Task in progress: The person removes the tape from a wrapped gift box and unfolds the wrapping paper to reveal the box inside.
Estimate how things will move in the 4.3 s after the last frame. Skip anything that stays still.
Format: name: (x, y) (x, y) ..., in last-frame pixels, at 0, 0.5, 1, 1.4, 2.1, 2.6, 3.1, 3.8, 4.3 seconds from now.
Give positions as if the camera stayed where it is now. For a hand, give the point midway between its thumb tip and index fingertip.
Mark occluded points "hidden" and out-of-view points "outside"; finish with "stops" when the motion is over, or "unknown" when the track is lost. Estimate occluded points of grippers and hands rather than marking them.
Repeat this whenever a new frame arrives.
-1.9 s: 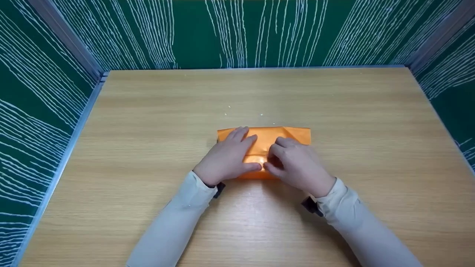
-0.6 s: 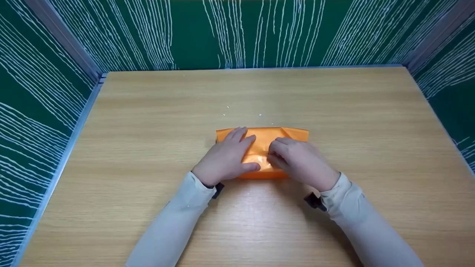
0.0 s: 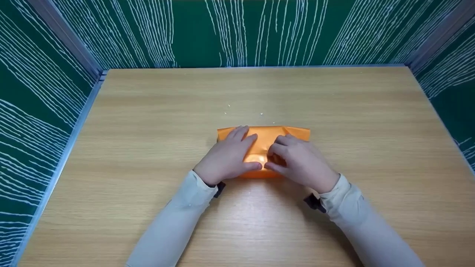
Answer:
orange wrapping paper: (263, 152) (263, 152) (263, 152) (263, 152) (264, 150) (265, 149) (267, 148) (264, 140) (262, 141)
right hand: (277, 161) (280, 156) (283, 149) (291, 161) (291, 155) (289, 153) (300, 138) (300, 128) (304, 137)

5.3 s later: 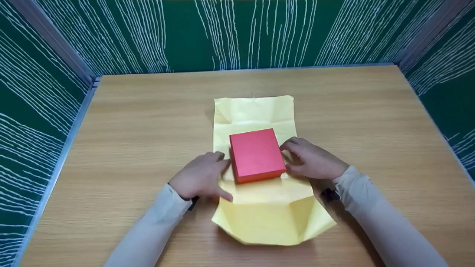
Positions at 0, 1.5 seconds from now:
right hand: (292, 159) (299, 173)

